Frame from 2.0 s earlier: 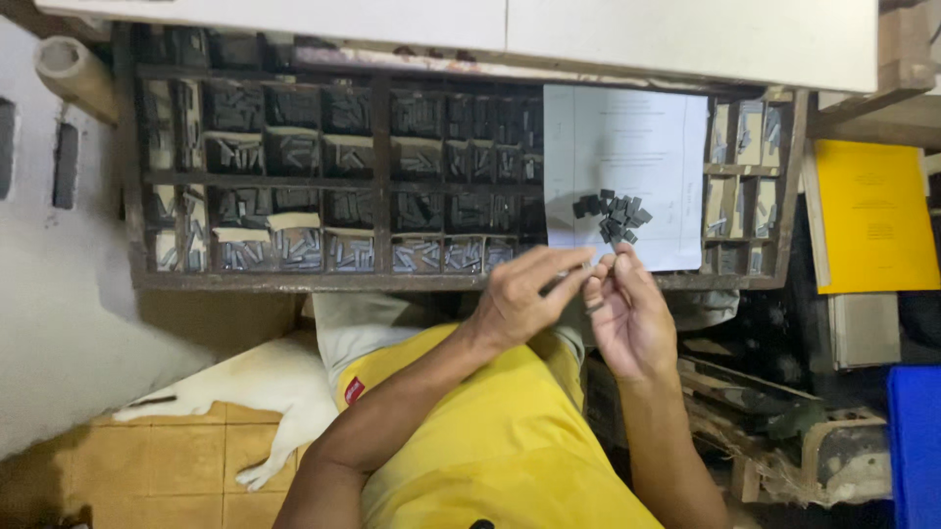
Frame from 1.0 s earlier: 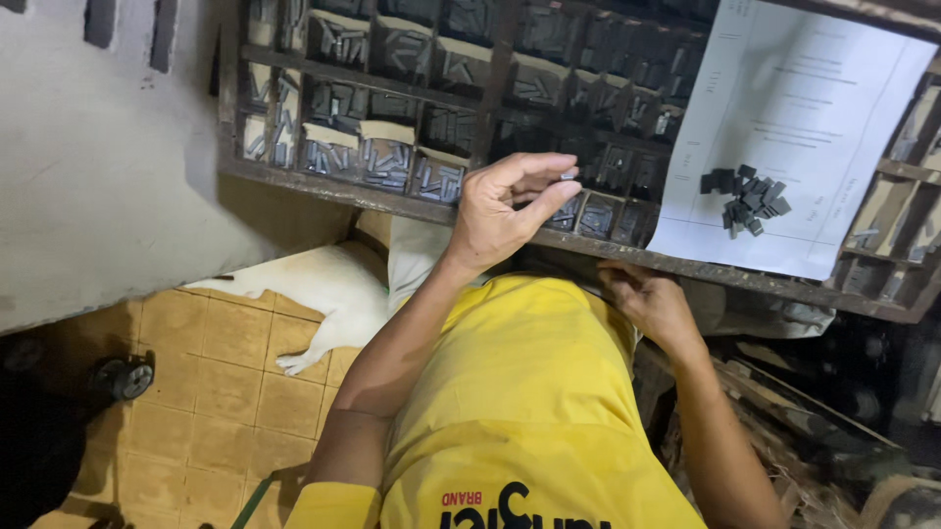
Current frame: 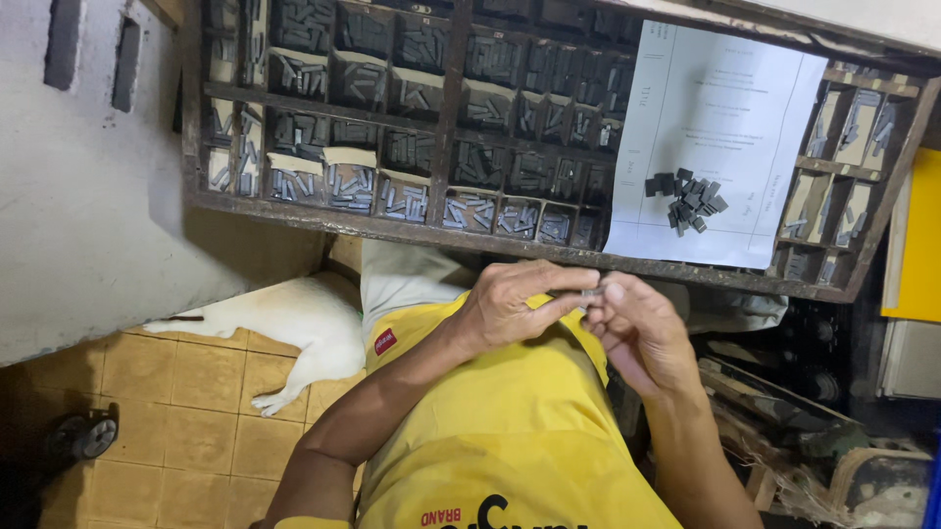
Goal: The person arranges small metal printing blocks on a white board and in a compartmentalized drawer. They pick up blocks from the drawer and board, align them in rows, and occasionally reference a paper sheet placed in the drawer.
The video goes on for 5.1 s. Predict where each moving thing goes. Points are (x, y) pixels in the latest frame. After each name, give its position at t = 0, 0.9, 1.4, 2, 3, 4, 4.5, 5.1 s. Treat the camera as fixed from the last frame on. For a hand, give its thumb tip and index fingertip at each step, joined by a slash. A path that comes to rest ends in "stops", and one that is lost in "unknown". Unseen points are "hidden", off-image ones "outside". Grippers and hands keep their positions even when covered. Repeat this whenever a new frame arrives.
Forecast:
small gray metal type piece: (591, 294) (427, 221) (468, 251) (644, 293) (640, 280) (638, 280) (642, 240) (650, 166)
left hand: (582, 297)/(599, 278) (435, 229)/(430, 212) (474, 255)/(468, 231) (589, 268)/(604, 261) (633, 285)/(653, 254) (631, 284)/(651, 247) (616, 282)/(657, 263) (539, 230)/(524, 164)
right hand: (613, 294)/(602, 284) (529, 284)/(516, 278) (531, 289)/(522, 279) (653, 299)/(650, 279) (663, 286)/(663, 266) (658, 293)/(662, 275) (637, 282)/(639, 285) (666, 189)/(661, 176)

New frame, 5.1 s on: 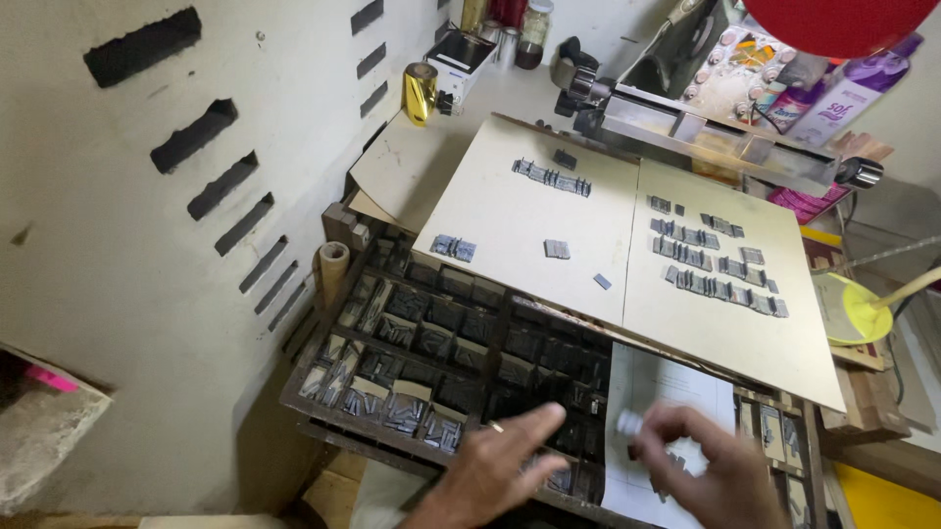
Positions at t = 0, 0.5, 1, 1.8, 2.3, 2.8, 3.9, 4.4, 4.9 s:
small gray metal type piece: (629, 425) (598, 193) (587, 190) (596, 190) stops
left hand: (559, 463)/(555, 412) (494, 430)/(497, 396) (489, 428)/(499, 400) (490, 418)/(505, 402) (500, 419)/(511, 407) (502, 415)/(512, 405) (504, 413)/(515, 402) (525, 408)/(534, 385) (660, 287)/(679, 252)
right hand: (640, 441)/(636, 432) (606, 199)/(605, 205) (583, 201)/(588, 177) (612, 201)/(615, 200) (758, 473)/(754, 473) (738, 484)/(738, 486) (739, 486)/(738, 487) (779, 470)/(782, 467) (840, 357)/(834, 340)

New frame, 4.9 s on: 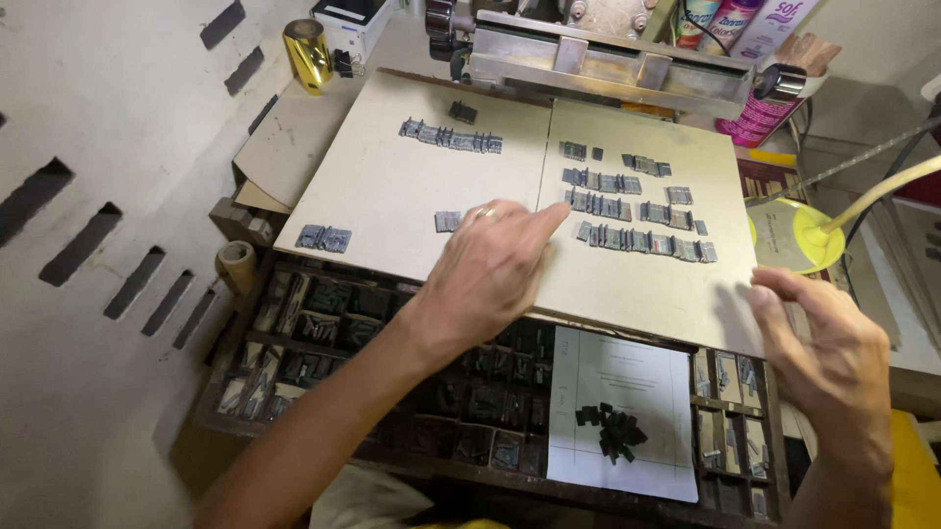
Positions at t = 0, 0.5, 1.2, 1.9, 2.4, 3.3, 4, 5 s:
short bunch of gray metal type: (641, 242) (641, 242) (641, 242) (641, 242) (641, 242) (641, 242) (639, 250) (638, 288)
left hand: (554, 250)/(570, 207) (537, 249)/(585, 217) (579, 236)/(608, 219) (572, 230)/(583, 240) (594, 283)/(609, 246) (429, 415)/(441, 391) (420, 416)/(429, 398) (422, 413)/(429, 398)
right hand: (763, 301)/(760, 281) (725, 267)/(728, 233) (724, 265)/(718, 226) (709, 268)/(698, 234) (661, 257)/(658, 227) (663, 269)/(659, 236) (643, 260)/(627, 211) (640, 301)/(622, 233)

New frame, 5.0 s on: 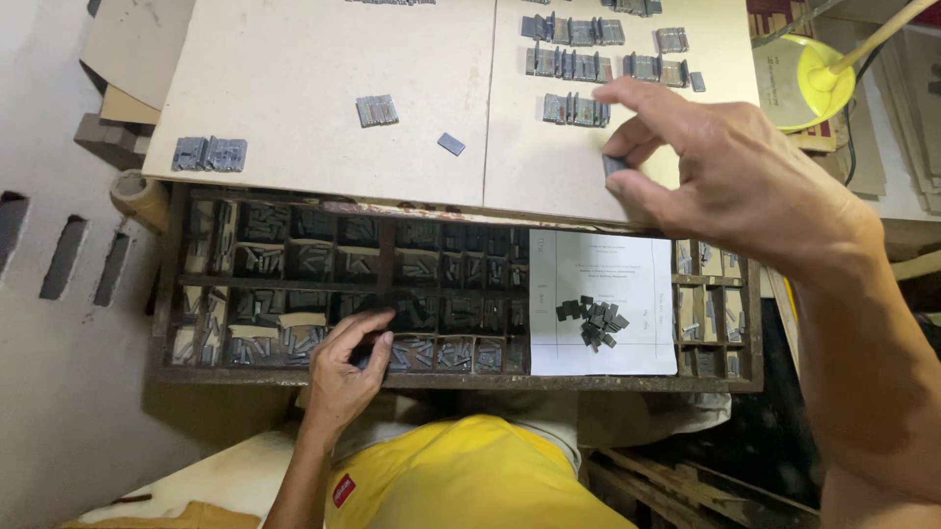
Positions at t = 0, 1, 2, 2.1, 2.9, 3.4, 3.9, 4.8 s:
short bunch of gray metal type: (615, 168) (616, 176) (369, 157) stops
row of metal type with red-stained piece: hidden hidden (677, 124) (677, 124) (677, 124) (677, 124) (675, 126) (638, 118)
right hand: (618, 184)/(593, 96) (591, 190)/(611, 185) (333, 151)/(355, 142) (334, 157)/(350, 134) (776, 123)/(784, 70) (739, 148)/(749, 68) (726, 143)/(726, 68) (690, 133)/(677, 68)

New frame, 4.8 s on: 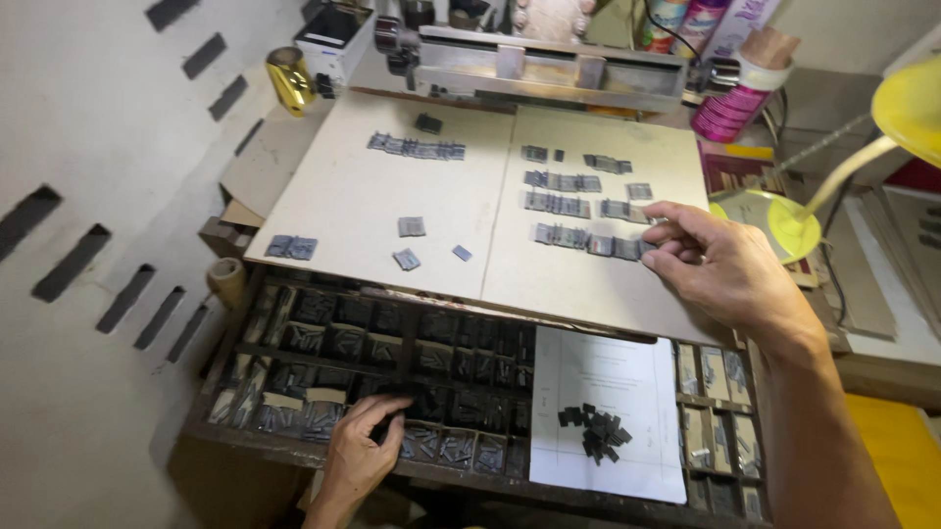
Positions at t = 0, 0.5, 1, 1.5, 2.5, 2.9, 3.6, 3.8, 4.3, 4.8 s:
left hand: (398, 417)/(411, 402) (477, 344)/(492, 317) (531, 261)/(544, 226) (527, 266)/(538, 239) (524, 237)/(530, 180) (523, 234)/(536, 195) (513, 231)/(529, 208) (514, 228)/(527, 216) (513, 227)/(532, 211) (516, 226)/(537, 203)
right hand: (655, 261)/(643, 215) (640, 264)/(637, 214) (662, 262)/(660, 223) (662, 262)/(659, 226) (694, 244)/(686, 212) (666, 222)/(660, 200) (624, 216)/(623, 189) (601, 221)/(600, 194) (617, 200)/(603, 182) (612, 220)/(599, 196)

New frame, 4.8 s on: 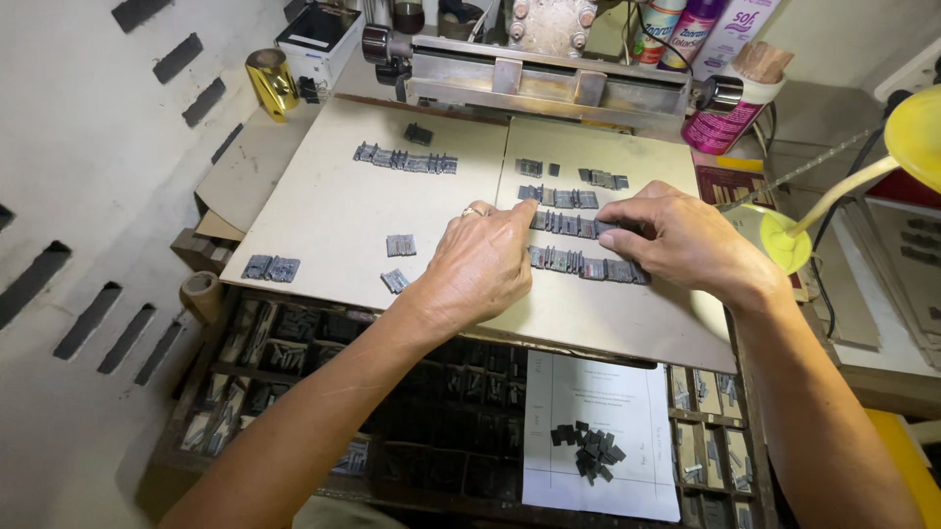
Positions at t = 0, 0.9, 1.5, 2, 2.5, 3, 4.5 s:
left hand: (510, 243)/(531, 218) (513, 190)/(532, 188) (470, 168)/(480, 182) (484, 178)/(487, 199) (481, 189)/(485, 210) (499, 211)/(516, 222) (486, 224)/(522, 211)
right hand: (608, 236)/(594, 210) (702, 205)/(697, 181) (676, 203)/(666, 187) (673, 206)/(663, 190) (675, 199)/(667, 182) (612, 206)/(600, 191) (649, 207)/(639, 169)

